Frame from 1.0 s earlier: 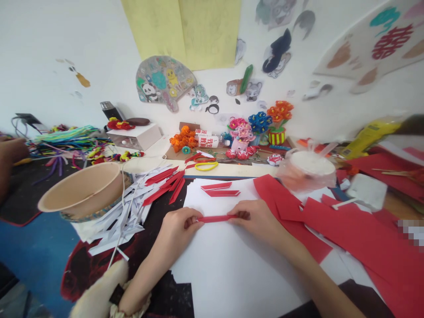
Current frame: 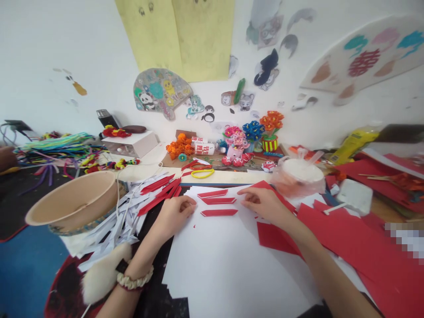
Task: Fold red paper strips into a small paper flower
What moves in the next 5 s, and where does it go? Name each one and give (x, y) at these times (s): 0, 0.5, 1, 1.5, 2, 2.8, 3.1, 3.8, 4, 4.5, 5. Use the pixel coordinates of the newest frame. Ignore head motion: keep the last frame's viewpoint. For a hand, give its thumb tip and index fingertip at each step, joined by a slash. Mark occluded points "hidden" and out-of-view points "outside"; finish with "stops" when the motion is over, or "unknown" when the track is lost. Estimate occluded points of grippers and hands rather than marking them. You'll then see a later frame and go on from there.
left hand: (197, 207)/(197, 207) (206, 206)/(205, 204) (207, 202)/(209, 203) (206, 204)/(208, 202) (199, 198)/(197, 201) (201, 197)/(205, 197) (202, 196)/(205, 197) (206, 197)/(208, 197) (204, 197)/(208, 197) (212, 201)/(210, 199) (212, 202)/(214, 201)
right hand: (243, 202)/(237, 196) (233, 203)/(228, 197) (230, 200)/(225, 201) (230, 204)/(224, 201) (240, 194)/(233, 187) (225, 196)/(219, 195) (224, 194)/(220, 192) (232, 195)/(225, 195) (237, 198)/(225, 197) (227, 201)/(226, 201) (227, 203)/(225, 199)

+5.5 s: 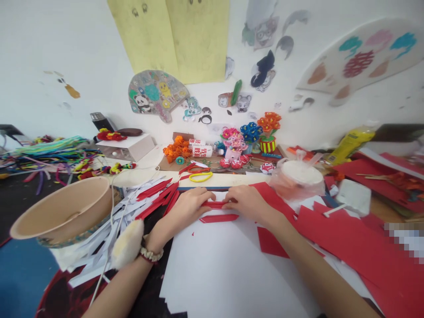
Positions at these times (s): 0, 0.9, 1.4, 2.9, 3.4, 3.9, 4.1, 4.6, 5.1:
left hand: (211, 206)/(215, 203) (212, 210)/(210, 211) (212, 210)/(210, 212) (219, 212)/(218, 208) (220, 220)/(218, 218) (219, 221)/(217, 221) (218, 221)/(217, 221) (218, 221)/(215, 220) (218, 217)/(214, 219)
right hand: (223, 206)/(225, 207) (222, 208)/(217, 205) (223, 208)/(219, 208) (223, 207)/(220, 211) (223, 208)/(220, 212) (222, 209)/(220, 212) (223, 209)/(221, 212) (224, 211)/(220, 214) (223, 213)/(221, 216)

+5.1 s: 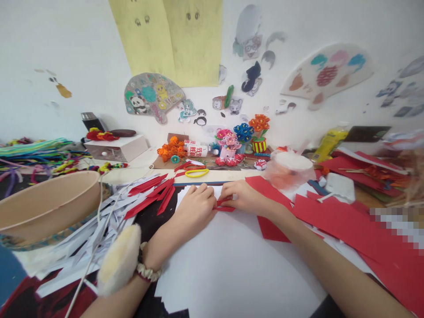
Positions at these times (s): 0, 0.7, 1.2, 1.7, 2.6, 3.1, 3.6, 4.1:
stack of folded red paper strips: (220, 202) (220, 203) (216, 205) (220, 192) (221, 183) (222, 189) (223, 188) (222, 186)
left hand: (217, 208)/(213, 211) (216, 207)/(214, 213) (214, 208)/(215, 208) (212, 196)/(209, 200) (225, 191)/(223, 199) (227, 195)/(232, 203) (226, 196)/(229, 204) (227, 192)/(228, 199)
right hand: (221, 205)/(219, 208) (220, 209)/(219, 209) (224, 207)/(222, 208) (220, 195)/(216, 195) (221, 178)/(217, 182) (222, 185)/(215, 184) (222, 182)/(216, 183) (220, 181)/(210, 179)

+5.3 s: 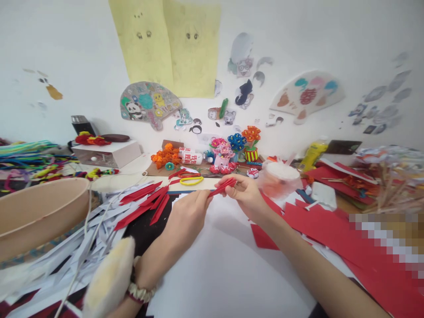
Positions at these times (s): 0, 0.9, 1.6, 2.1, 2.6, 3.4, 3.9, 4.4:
stack of folded red paper strips: (222, 187) (210, 202) (251, 168) (253, 163) (254, 156) (223, 177) (223, 179) (229, 177)
left hand: (211, 200)/(210, 201) (203, 201)/(205, 209) (252, 161)/(250, 157) (256, 163)/(254, 160) (253, 154)/(249, 159) (229, 188)/(225, 199) (226, 187)/(220, 196) (226, 185)/(220, 188)
right hand: (224, 187)/(220, 183) (213, 202)/(214, 209) (261, 171)/(252, 167) (262, 166)/(252, 162) (255, 160)/(249, 169) (223, 182)/(223, 190) (222, 185)/(222, 194) (224, 187)/(228, 194)

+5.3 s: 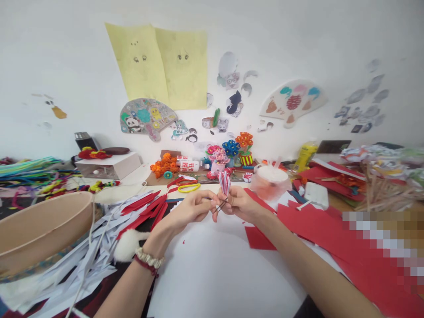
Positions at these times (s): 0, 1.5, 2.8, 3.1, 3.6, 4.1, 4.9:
stack of folded red paper strips: (223, 191) (210, 193) (212, 190) (211, 190) (215, 196) (216, 194) (214, 197)
thin wire tie: (221, 206) (207, 197) (206, 195) (206, 194) (209, 194) (208, 190) (202, 186)
left hand: (221, 202)/(219, 208) (201, 190)/(201, 187) (200, 188)/(202, 190) (202, 190)/(204, 192) (206, 191)/(207, 195) (207, 192)/(210, 195) (202, 187)/(203, 187)
right hand: (223, 198)/(224, 201) (210, 198)/(214, 208) (213, 195)/(214, 202) (213, 192)/(215, 204) (214, 188)/(214, 201) (216, 189)/(211, 197) (215, 189)/(214, 207)

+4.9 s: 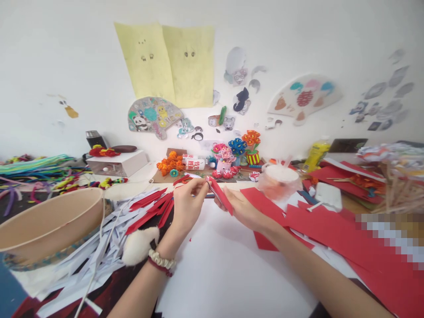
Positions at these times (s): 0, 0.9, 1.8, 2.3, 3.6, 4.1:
right hand: (223, 187)/(221, 205) (223, 184)/(213, 187) (222, 183)/(219, 197) (224, 182)/(223, 196) (216, 201)/(223, 207) (221, 197)/(217, 198)

